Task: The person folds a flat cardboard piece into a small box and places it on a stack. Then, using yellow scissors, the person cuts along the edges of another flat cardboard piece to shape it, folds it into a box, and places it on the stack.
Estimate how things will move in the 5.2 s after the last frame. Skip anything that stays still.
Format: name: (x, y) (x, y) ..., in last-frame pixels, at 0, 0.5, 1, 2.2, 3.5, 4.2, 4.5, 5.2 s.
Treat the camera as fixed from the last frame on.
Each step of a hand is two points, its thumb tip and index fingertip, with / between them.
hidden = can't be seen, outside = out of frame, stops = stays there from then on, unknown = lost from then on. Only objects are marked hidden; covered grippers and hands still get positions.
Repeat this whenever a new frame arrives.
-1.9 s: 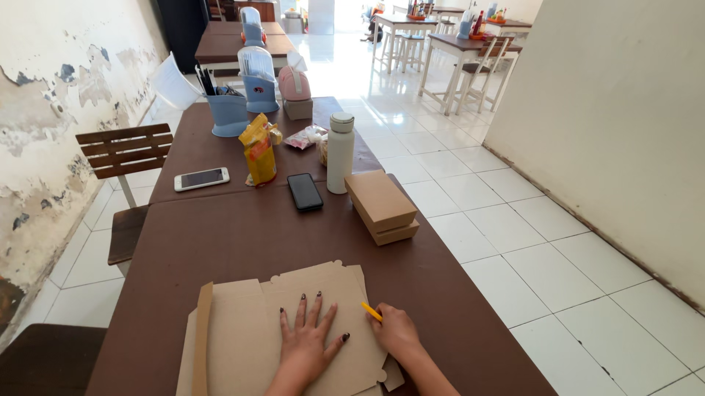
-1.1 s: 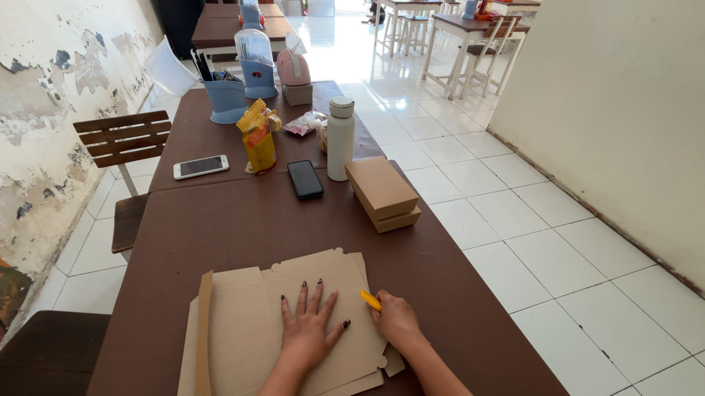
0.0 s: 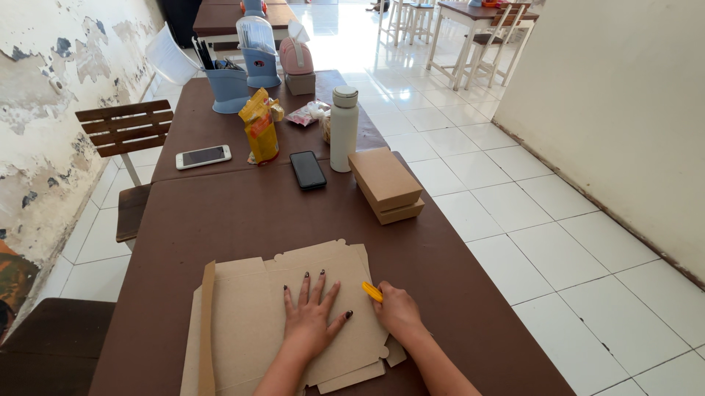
yellow-handled scissors: (376, 294) (376, 294) (376, 295) (376, 293) (386, 281) (346, 257) (346, 255) (351, 267)
left hand: (346, 316)/(337, 281) (346, 316)/(336, 281) (346, 317)/(337, 282) (345, 315)/(336, 281) (350, 352)/(328, 281) (344, 353)/(325, 279) (344, 340)/(326, 278) (346, 340)/(327, 279)
right hand: (374, 299)/(380, 293) (375, 298)/(381, 292) (375, 298)/(380, 292) (374, 297)/(380, 291) (383, 289)/(392, 274) (349, 261)/(335, 248) (353, 261)/(337, 245) (356, 275)/(342, 259)

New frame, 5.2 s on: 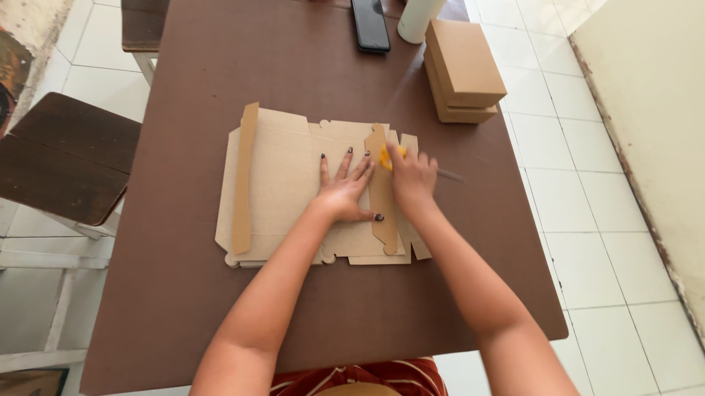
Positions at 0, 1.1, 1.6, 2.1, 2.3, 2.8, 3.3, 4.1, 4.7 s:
yellow-handled scissors: (398, 157) (390, 131) (406, 236) (393, 134) (396, 162) (415, 233) (436, 196) (344, 214) (407, 202)
flat die-cut cardboard box blank: (313, 187) (312, 184) (314, 190) (313, 189) (312, 187) (316, 200) (343, 201) stops
left hand: (376, 225)/(371, 162) (374, 223)/(369, 160) (376, 224)/(371, 162) (374, 225)/(371, 162) (375, 222)/(371, 160) (376, 193)/(366, 166) (393, 201)/(380, 163) (327, 160)/(322, 141) (370, 221)/(356, 172)
right hand: (399, 167)/(391, 147) (393, 139)/(388, 118) (413, 245)/(401, 222) (396, 139)/(391, 121) (402, 173)/(392, 149) (398, 257)/(418, 202) (412, 202)/(415, 208) (341, 224)/(353, 196) (413, 208)/(406, 187)

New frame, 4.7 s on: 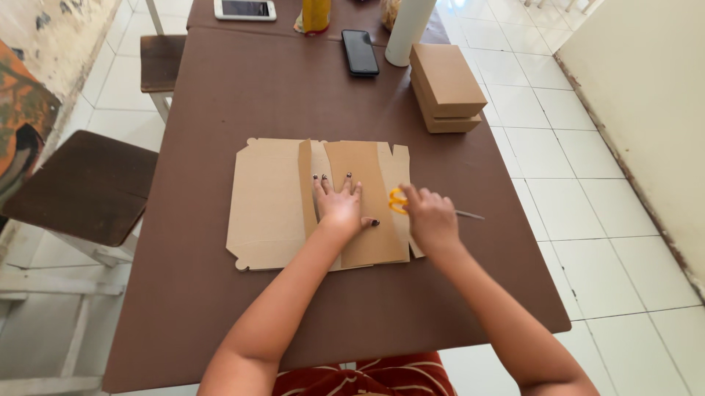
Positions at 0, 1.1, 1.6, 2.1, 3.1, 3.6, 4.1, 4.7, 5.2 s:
yellow-handled scissors: (405, 202) (406, 238) (389, 150) (406, 241) (401, 228) (391, 156) (408, 229) (459, 169) (456, 168)
flat die-cut cardboard box blank: (347, 204) (354, 200) (353, 202) (354, 200) (353, 199) (355, 202) (356, 203) (341, 187) (354, 202)
left hand: (373, 224)/(357, 181) (367, 230)/(362, 179) (366, 231)/(360, 178) (367, 232)/(362, 180) (367, 231)/(363, 179) (366, 232)/(362, 180) (367, 227)/(355, 176) (347, 186)/(350, 180) (368, 214)/(351, 175)
right hand: (411, 208)/(403, 189) (416, 245)/(402, 226) (392, 156)/(388, 136) (417, 249)/(404, 229) (410, 235)/(400, 217) (396, 159)/(389, 141) (414, 234)/(408, 213) (455, 173)/(467, 154) (450, 169)/(462, 160)

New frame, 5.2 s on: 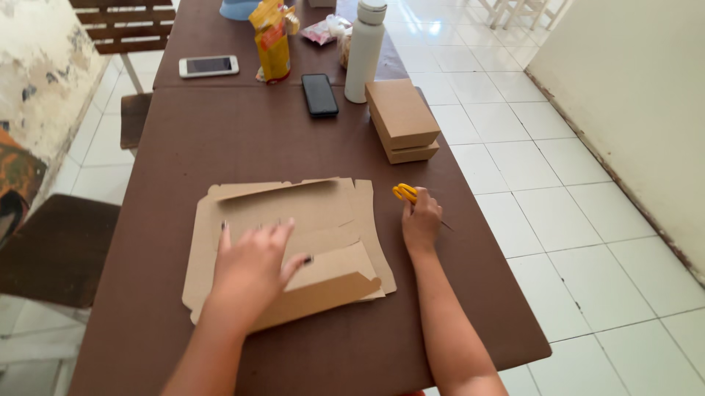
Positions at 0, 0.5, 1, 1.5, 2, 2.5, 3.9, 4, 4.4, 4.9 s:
yellow-handled scissors: (411, 197) (393, 210) (381, 214) (371, 229) (362, 234) (355, 220) (351, 215) (352, 218) (352, 221) (353, 225)
flat die-cut cardboard box blank: (292, 247) (299, 252) (301, 296) (303, 297) (303, 297) (302, 298) (301, 303) stops
left hand: (306, 259)/(289, 219) (311, 184)/(311, 180) (340, 209)/(332, 211) (336, 217)/(333, 199) (330, 219)/(327, 187) (330, 220)/(327, 191) (327, 219)/(325, 192) (328, 219)/(326, 191) (328, 220)/(326, 192) (331, 219)/(330, 197)
right hand: (405, 198)/(415, 188) (397, 215)/(396, 187) (383, 219)/(378, 200) (373, 231)/(366, 216) (361, 238)/(353, 215) (357, 226)/(347, 202) (357, 222)/(341, 204) (359, 224)/(341, 204) (360, 227)/(343, 207) (359, 231)/(342, 212)

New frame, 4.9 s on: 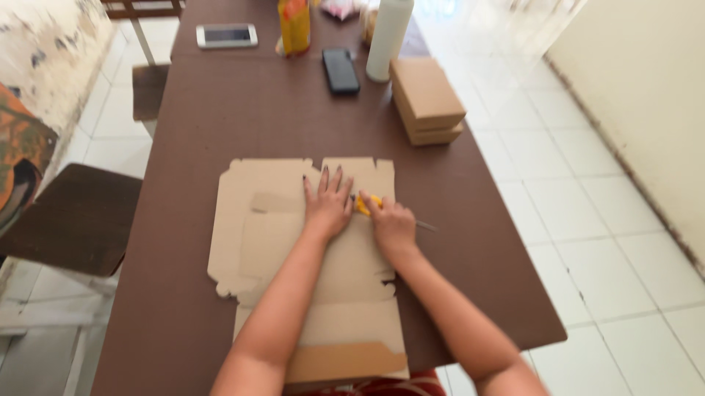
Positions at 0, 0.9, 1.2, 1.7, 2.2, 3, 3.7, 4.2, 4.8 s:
yellow-handled scissors: (373, 206) (410, 204) (400, 210) (378, 222) (380, 215) (380, 221) (379, 211) (373, 166) (389, 211)
flat die-cut cardboard box blank: (319, 282) (334, 240) (332, 246) (319, 241) (322, 242) (321, 240) (322, 239) (323, 240) (322, 245)
left hand: (351, 199)/(350, 177) (375, 171)/(374, 143) (370, 200)/(369, 174) (362, 194)/(359, 168) (358, 195)/(358, 169) (348, 196)/(356, 166) (349, 195)/(352, 164) (348, 194)/(351, 165) (353, 197)/(347, 164)
right hand: (379, 212)/(363, 192) (394, 206)/(409, 198) (393, 210)/(403, 204) (372, 225)/(377, 206) (386, 220)/(375, 200) (391, 229)/(375, 208) (389, 222)/(375, 201) (378, 175)/(369, 152) (378, 224)/(391, 190)

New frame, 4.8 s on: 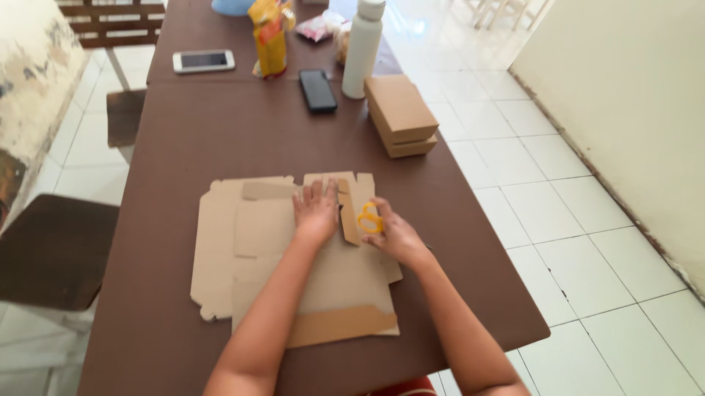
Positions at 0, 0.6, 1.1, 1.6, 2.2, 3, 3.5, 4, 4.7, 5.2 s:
yellow-handled scissors: (374, 221) (386, 219) (371, 242) (370, 287) (387, 230) (355, 198) (355, 203) (357, 212) (362, 215) (399, 218)
flat die-cut cardboard box blank: (311, 261) (310, 230) (312, 240) (314, 243) (302, 241) (300, 235) (301, 232) (303, 235) (298, 235) (316, 211)
left hand: (338, 210)/(330, 178) (357, 209)/(355, 181) (345, 217)/(345, 199) (345, 228)/(342, 212) (339, 219)/(335, 195) (335, 215)/(334, 190) (335, 215)/(334, 188) (335, 215)/(335, 188) (340, 248)/(321, 212) (373, 252)/(356, 207)
right hand: (365, 236)/(375, 200) (372, 226)/(382, 216) (367, 247)/(364, 217) (365, 301)/(359, 295) (375, 248)/(387, 210) (360, 204)/(347, 187) (363, 212)/(349, 191) (364, 215)/(350, 197) (361, 225)/(361, 195) (394, 220)/(398, 218)

